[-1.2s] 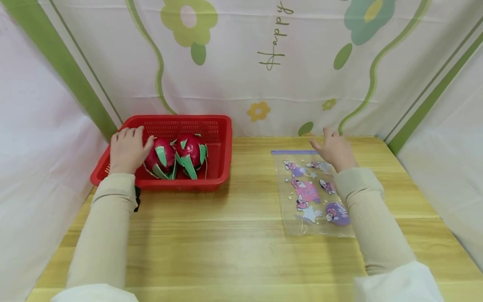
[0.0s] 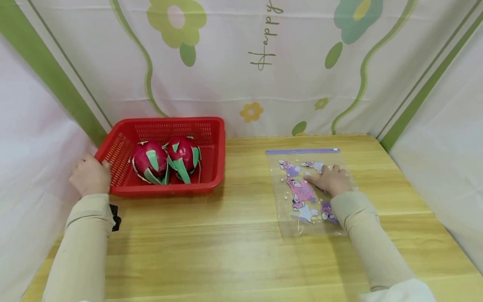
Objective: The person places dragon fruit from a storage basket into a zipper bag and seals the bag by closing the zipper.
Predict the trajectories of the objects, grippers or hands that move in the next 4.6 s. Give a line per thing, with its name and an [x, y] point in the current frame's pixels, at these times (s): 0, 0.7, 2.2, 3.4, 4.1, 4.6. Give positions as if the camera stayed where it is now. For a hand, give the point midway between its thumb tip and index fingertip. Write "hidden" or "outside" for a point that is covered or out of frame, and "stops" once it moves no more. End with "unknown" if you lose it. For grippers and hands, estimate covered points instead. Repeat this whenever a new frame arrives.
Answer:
clear zipper bag with cartoon print: [308, 191] [310, 190] [317, 186] [319, 178] stops

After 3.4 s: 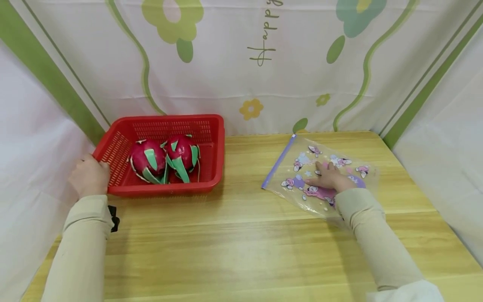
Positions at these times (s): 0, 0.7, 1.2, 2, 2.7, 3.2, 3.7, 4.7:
right hand: [313, 172] [315, 173] [313, 170] [299, 166] [274, 179] [275, 179] [275, 179] [286, 162]

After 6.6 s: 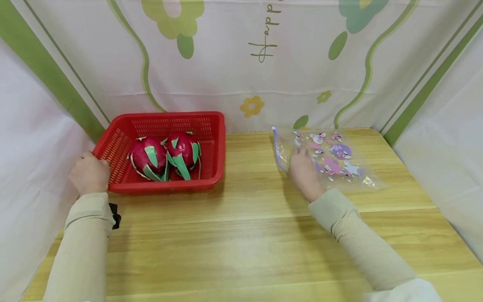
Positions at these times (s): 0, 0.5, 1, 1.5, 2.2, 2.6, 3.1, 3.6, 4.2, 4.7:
red dragon fruit with green leaves: [183, 151] [183, 151] [183, 151] [183, 151] [183, 151] [183, 151] [184, 152] [191, 150] stops
left hand: [91, 162] [91, 162] [90, 162] [90, 160] [117, 132] [165, 133] [181, 143] [194, 145] [192, 145] [185, 145]

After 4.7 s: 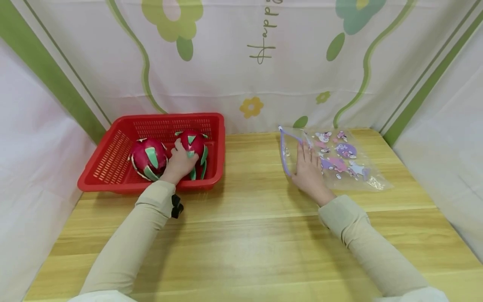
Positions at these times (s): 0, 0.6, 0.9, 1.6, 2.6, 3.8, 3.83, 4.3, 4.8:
red dragon fruit with green leaves: [192, 148] [190, 149] [193, 148] [195, 148] [194, 125] [257, 138] [259, 140] [270, 148] [276, 148]
left hand: [185, 145] [180, 143] [182, 141] [186, 141] [183, 120] [248, 134] [250, 135] [258, 145] [261, 147]

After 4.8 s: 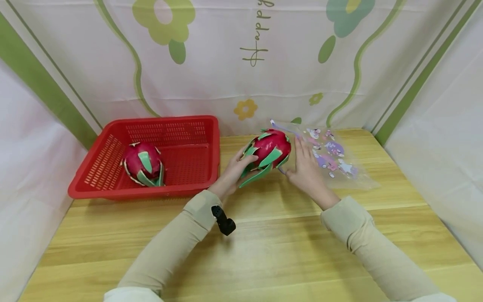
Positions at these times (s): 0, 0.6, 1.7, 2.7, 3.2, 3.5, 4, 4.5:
clear zipper bag with cartoon print: [318, 156] [314, 155] [307, 155] [299, 158] [298, 158] [294, 161] stops
red dragon fruit with green leaves: [270, 149] [273, 153] [271, 156] [268, 152] [274, 156] [271, 160] stops
left hand: [255, 149] [257, 150] [255, 153] [252, 155] [256, 157] [258, 157] [259, 158] [257, 166]
right hand: [294, 154] [289, 152] [282, 156] [285, 152] [285, 153] [278, 157] stops

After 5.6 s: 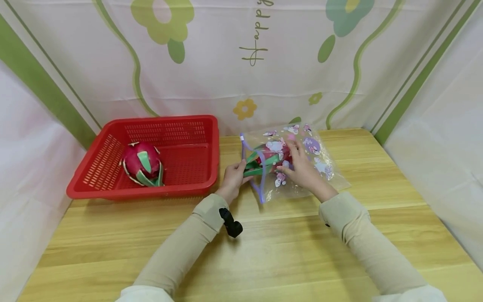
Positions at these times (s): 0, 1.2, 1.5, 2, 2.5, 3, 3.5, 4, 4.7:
red dragon fruit with green leaves: [272, 156] [270, 145] [268, 142] [262, 142] stops
left hand: [245, 162] [245, 155] [245, 154] [237, 157] [237, 156] [230, 153] [158, 140] [136, 150] [137, 157]
right hand: [283, 154] [287, 160] [285, 161] [284, 161] [283, 161] [277, 158] [250, 164] [248, 168] [256, 159]

